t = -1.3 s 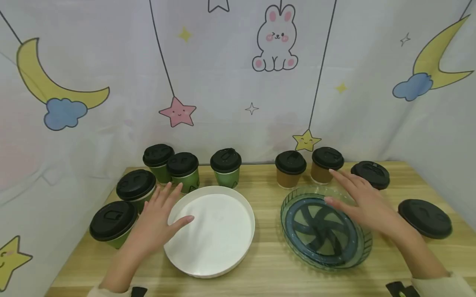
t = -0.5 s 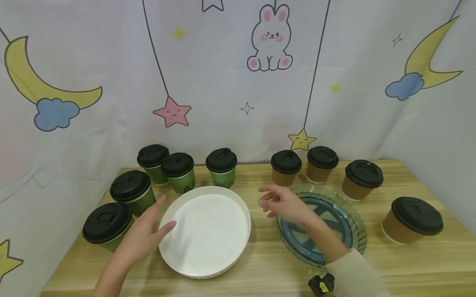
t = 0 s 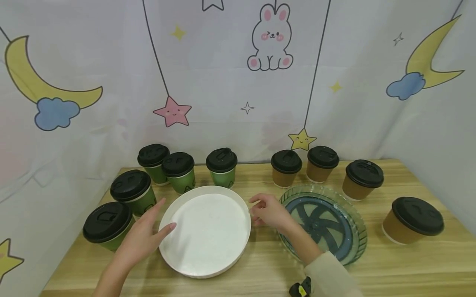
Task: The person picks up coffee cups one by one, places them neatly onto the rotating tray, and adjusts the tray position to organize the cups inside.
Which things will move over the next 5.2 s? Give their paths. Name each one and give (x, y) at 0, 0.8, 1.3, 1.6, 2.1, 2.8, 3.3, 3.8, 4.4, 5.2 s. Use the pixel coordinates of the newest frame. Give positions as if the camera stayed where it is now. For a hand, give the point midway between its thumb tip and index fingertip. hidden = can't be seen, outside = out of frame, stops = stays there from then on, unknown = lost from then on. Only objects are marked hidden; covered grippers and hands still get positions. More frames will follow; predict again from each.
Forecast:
green coffee cup with black lid: (112, 228) (112, 228) (112, 228) (112, 228) (112, 228) (113, 228) (112, 227) (116, 223) (144, 217) (164, 216)

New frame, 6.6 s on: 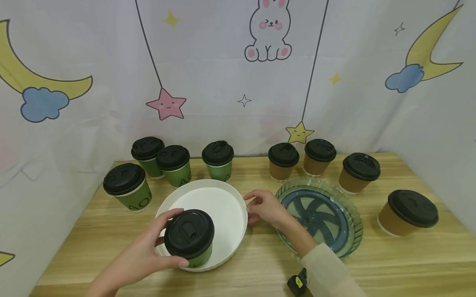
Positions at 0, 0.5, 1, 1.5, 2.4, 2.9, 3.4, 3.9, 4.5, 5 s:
green coffee cup with black lid: (190, 238) (189, 239) (187, 239) (178, 236) (167, 227) (157, 222) (158, 222) (158, 214) (158, 213) (168, 198)
left hand: (184, 231) (149, 209) (122, 205) (116, 206) (116, 209) stops
right hand: (240, 203) (239, 197) (239, 200) (239, 196) (237, 193) (238, 200) (236, 199) (239, 202) (236, 200) (239, 204)

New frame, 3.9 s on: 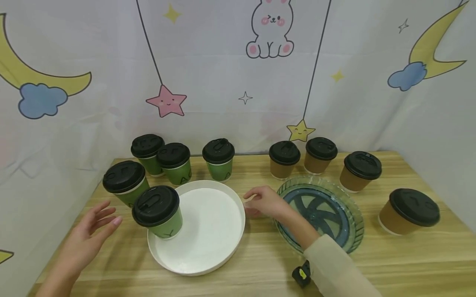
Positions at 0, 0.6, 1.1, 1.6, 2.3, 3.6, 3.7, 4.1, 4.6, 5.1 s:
green coffee cup with black lid: (158, 212) (159, 211) (169, 197) stops
green coffee cup with black lid: (127, 183) (127, 183) (127, 183) (127, 183) (128, 184) (126, 186) (125, 187) (118, 192) (115, 206) (126, 218)
left hand: (114, 208) (113, 209) (113, 209) (105, 194) (114, 178) (116, 177) (115, 178) (107, 182) (104, 198) (115, 211)

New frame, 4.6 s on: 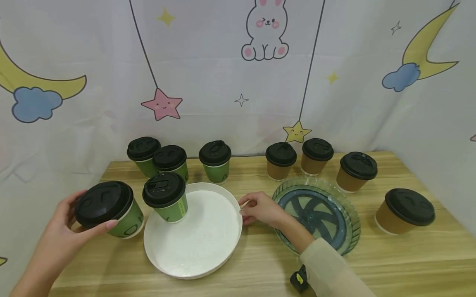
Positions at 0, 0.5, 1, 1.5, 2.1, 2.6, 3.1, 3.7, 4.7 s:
green coffee cup with black lid: (110, 210) (121, 222) (143, 230) (159, 236) (159, 237) (155, 235) stops
left hand: (99, 202) (110, 215) (133, 223) (151, 227) (151, 229) (147, 228) (145, 228) (144, 228) (100, 217)

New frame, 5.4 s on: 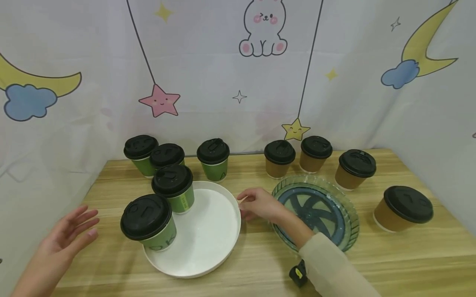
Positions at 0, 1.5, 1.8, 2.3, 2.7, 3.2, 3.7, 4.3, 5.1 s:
green coffee cup with black lid: (174, 189) (198, 183) (205, 184) stops
green coffee cup with black lid: (150, 222) (159, 199) (164, 194) stops
left hand: (94, 215) (100, 219) (101, 216) (107, 199) (112, 176) (120, 155) (128, 148) (132, 141) (132, 144)

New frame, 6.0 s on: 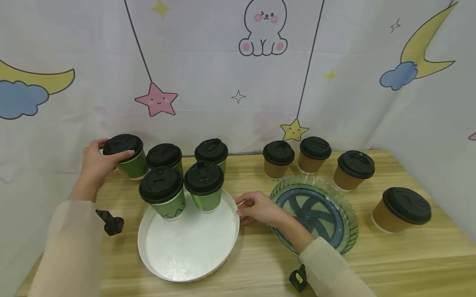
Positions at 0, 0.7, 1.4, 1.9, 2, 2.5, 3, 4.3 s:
green coffee cup with black lid: (127, 157) (116, 172) (114, 194) (116, 209) (118, 212) (135, 221) (142, 228) (147, 230)
left hand: (118, 144) (105, 159) (101, 182) (103, 197) (106, 200) (123, 210) (132, 218) (124, 213)

